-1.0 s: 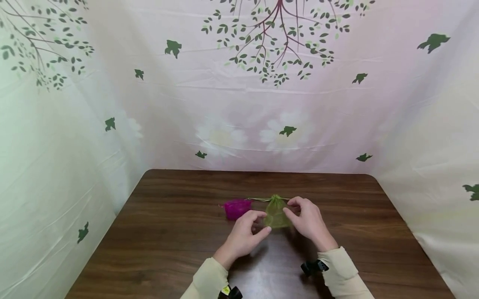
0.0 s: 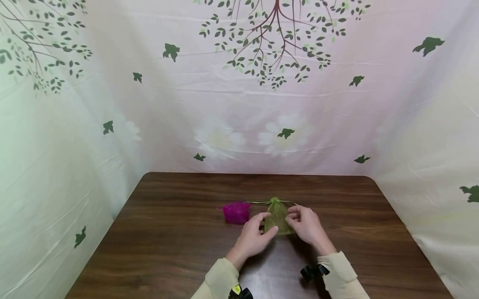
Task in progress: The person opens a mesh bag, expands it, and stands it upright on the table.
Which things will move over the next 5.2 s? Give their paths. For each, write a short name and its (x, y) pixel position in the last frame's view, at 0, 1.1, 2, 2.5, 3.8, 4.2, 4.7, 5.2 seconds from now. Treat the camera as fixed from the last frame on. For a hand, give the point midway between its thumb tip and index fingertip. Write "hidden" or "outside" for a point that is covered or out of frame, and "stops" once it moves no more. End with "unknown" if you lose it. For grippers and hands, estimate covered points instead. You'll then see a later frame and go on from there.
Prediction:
green mesh drawstring bag: (277, 218) (272, 206) (261, 212) (258, 216) stops
left hand: (278, 222) (267, 201) (258, 201) (256, 202) stops
right hand: (292, 217) (289, 206) (276, 202) (272, 200) stops

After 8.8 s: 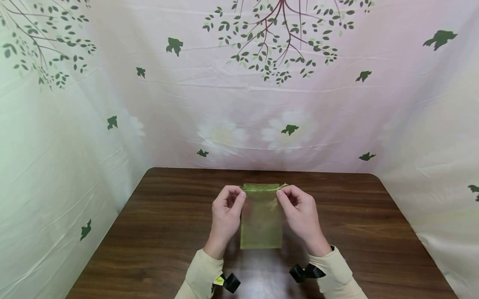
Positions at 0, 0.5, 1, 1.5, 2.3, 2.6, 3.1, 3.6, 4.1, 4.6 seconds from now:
green mesh drawstring bag: (261, 216) (265, 215) (265, 207) (261, 199) (266, 189) (261, 180) (270, 177) (268, 195) stops
left hand: (248, 195) (249, 196) (251, 197) (249, 196) (255, 201) (253, 195) (257, 193) (262, 199) stops

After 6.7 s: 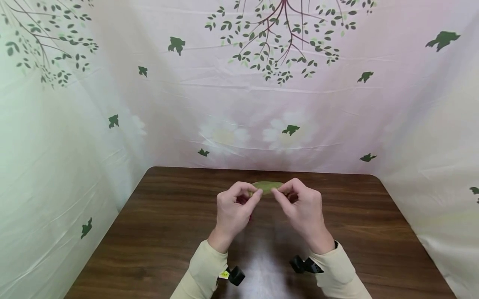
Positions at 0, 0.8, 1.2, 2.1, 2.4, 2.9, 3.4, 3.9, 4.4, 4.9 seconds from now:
green mesh drawstring bag: (267, 188) (268, 186) (264, 184) (265, 180) (266, 179) (265, 179) (265, 176) (260, 177) (262, 170) (265, 177)
left hand: (263, 194) (263, 190) (260, 185) (262, 182) (261, 180) (258, 176) (257, 183) (255, 180) (259, 185) (252, 181)
right hand: (281, 194) (281, 192) (279, 188) (280, 183) (281, 182) (283, 181) (285, 187) (283, 185) (281, 187) (285, 186)

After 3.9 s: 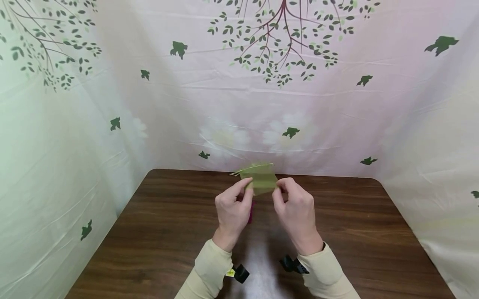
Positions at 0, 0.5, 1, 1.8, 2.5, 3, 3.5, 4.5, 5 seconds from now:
left hand: (255, 182) (258, 187) (252, 184) (250, 185) (247, 189) (249, 190) (250, 183) (252, 183) (253, 178)

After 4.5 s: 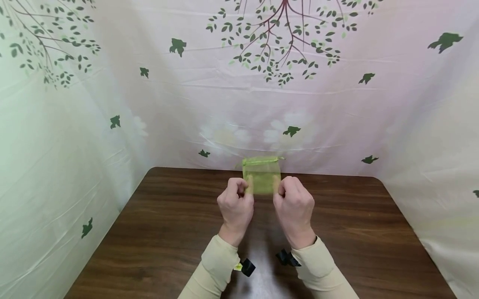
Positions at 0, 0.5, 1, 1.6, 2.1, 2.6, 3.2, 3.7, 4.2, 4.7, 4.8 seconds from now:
green mesh drawstring bag: (262, 175) (262, 172) (263, 174) (262, 173) (263, 174) (265, 176) (264, 176) (263, 174) (266, 174) (273, 183) (275, 184)
left hand: (251, 183) (252, 178) (251, 178) (248, 174) (249, 176) (251, 179) (258, 181) (259, 182) (257, 184) (262, 187) (263, 187)
right hand: (290, 191) (284, 180) (287, 185) (287, 182) (288, 183) (285, 182) (283, 183) (277, 185) (283, 183) (294, 185) (295, 185)

